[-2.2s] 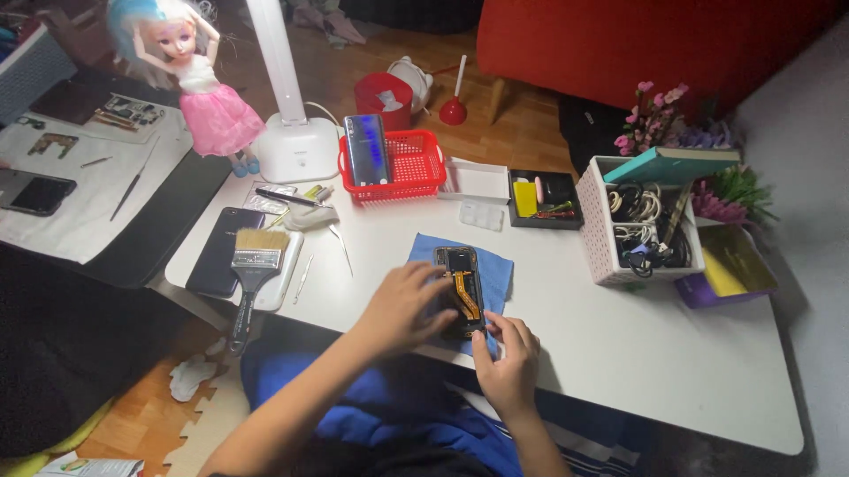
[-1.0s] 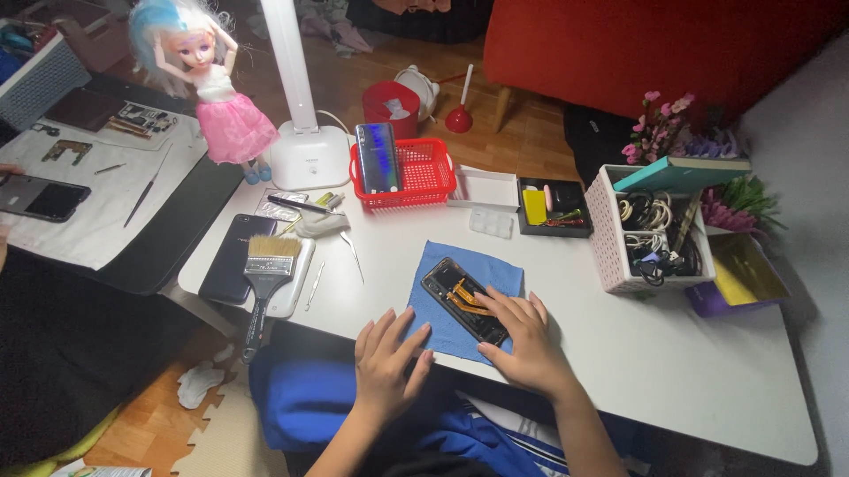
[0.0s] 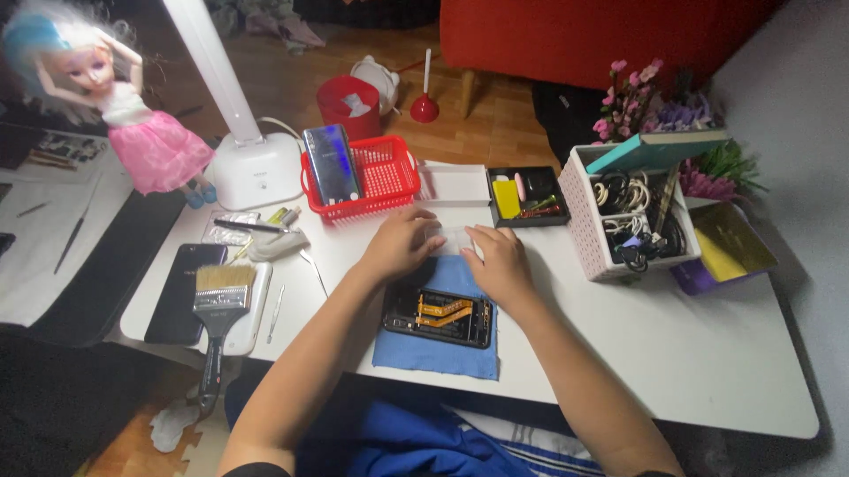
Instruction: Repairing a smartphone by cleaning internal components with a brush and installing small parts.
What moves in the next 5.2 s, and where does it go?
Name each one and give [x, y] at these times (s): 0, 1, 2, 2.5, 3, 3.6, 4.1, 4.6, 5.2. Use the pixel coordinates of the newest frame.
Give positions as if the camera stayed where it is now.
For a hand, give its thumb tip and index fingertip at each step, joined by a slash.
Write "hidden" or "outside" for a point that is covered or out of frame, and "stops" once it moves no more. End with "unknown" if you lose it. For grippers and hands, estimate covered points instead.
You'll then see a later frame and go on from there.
left hand: [442, 240]/[439, 226] [427, 233]/[440, 219] [438, 249]/[447, 216] [438, 255]/[444, 219] [450, 238]/[437, 231] [446, 231]/[438, 222] [440, 221]/[436, 216] [440, 224]/[438, 220] [441, 243]/[443, 224]
right hand: [465, 251]/[464, 231] [472, 240]/[470, 225] [477, 237]/[474, 222] [477, 237]/[473, 223] [474, 237]/[470, 226] [472, 237]/[469, 218] [456, 255]/[466, 220] [456, 252]/[468, 221] [468, 245]/[475, 218]

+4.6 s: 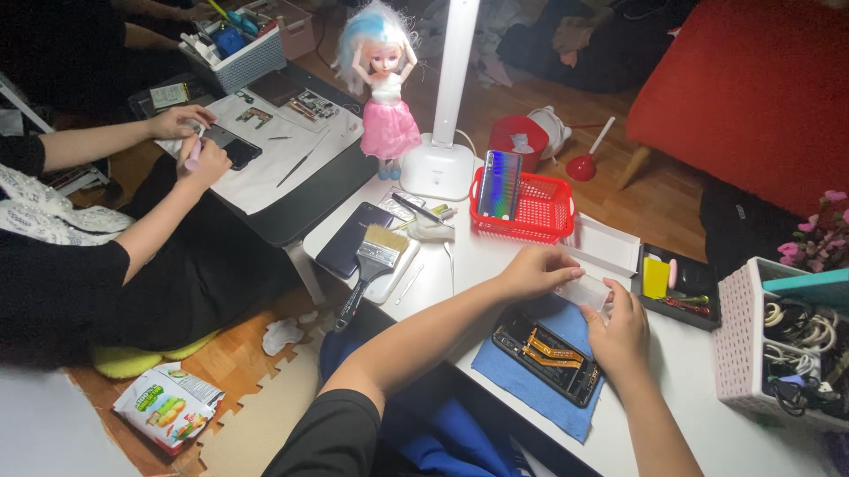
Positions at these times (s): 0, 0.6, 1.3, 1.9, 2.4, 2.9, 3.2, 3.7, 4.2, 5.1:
red precision screwdriver: [690, 303] [690, 303] [690, 303] [690, 303] [690, 303] [690, 303] [690, 303] [690, 303] [690, 303] [635, 310]
left hand: [582, 273]/[579, 269] [573, 290]/[582, 275] [574, 275]/[581, 262] [422, 241]/[426, 233] [480, 310]/[464, 286] [480, 322]/[463, 283] [448, 343]/[427, 303] [463, 333]/[435, 292] [456, 331]/[441, 293] [538, 375]/[548, 316]
right hand: [584, 306]/[608, 282] [598, 304]/[615, 283] [600, 304]/[609, 288] [595, 309]/[609, 290] [596, 310]/[609, 289] [596, 307]/[611, 287] [593, 308]/[608, 287] [651, 301]/[649, 289] [584, 319]/[574, 317] [651, 290]/[658, 298]

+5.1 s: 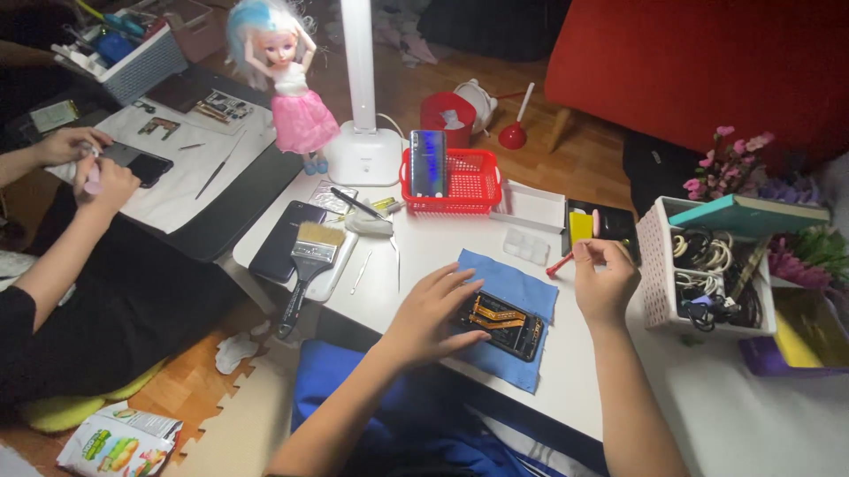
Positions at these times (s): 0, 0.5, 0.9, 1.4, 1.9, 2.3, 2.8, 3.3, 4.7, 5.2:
opened smartphone with orange flex cables: [495, 322] [496, 320] [491, 290] stops
red precision screwdriver: [565, 261] [559, 260] [565, 234] [549, 251] [554, 251] [554, 250] [551, 250] [555, 247] [551, 260] [553, 260]
left hand: [483, 338]/[483, 282] [494, 345]/[497, 284] [489, 312]/[481, 264] [491, 312]/[482, 265] [492, 311]/[481, 266] [492, 311]/[481, 267] [492, 311]/[480, 267] [492, 310]/[480, 267] [487, 300]/[473, 263] [487, 301]/[473, 267]
right hand: [576, 240]/[582, 247] [553, 252]/[557, 261] [569, 252]/[570, 214] [558, 257]/[550, 239] [553, 258]/[544, 240] [550, 264]/[543, 238] [551, 264]/[542, 238] [539, 259]/[541, 239] [546, 249]/[541, 267] [548, 249]/[544, 263]

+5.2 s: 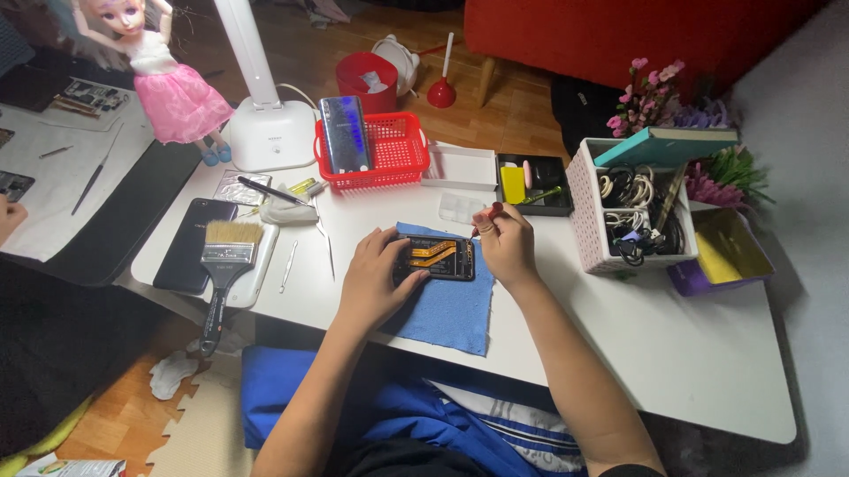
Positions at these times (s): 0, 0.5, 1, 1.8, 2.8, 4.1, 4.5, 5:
right hand: [478, 211]/[477, 226] [478, 211]/[478, 226] [478, 211]/[479, 225] [477, 215]/[496, 174] [475, 213]/[482, 182] [480, 211]/[488, 183] stops

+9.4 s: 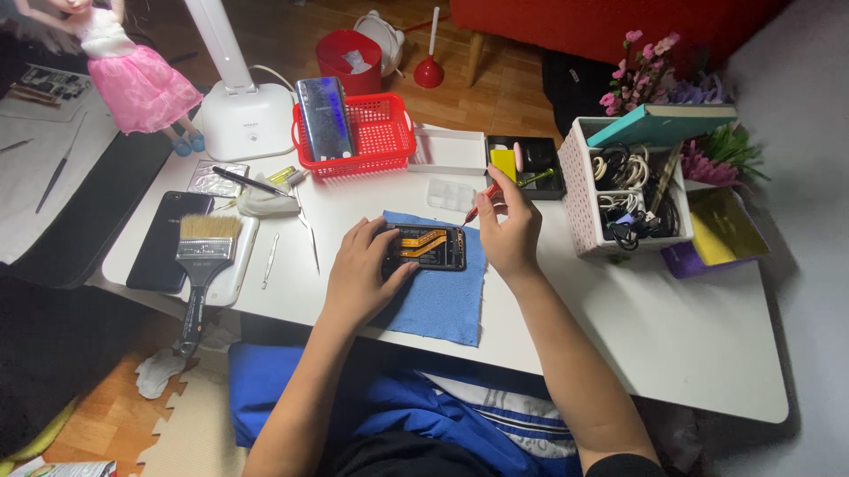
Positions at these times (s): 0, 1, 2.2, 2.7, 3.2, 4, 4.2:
red precision screwdriver: [480, 204] [476, 201] [478, 201] [487, 196] [467, 224] [471, 212] [474, 212]
right hand: [483, 195]/[490, 169] [462, 201]/[477, 168] [476, 199]/[484, 164] [494, 192]/[505, 158] [458, 229]/[464, 228] [464, 216]/[469, 223] [465, 215]/[469, 220]

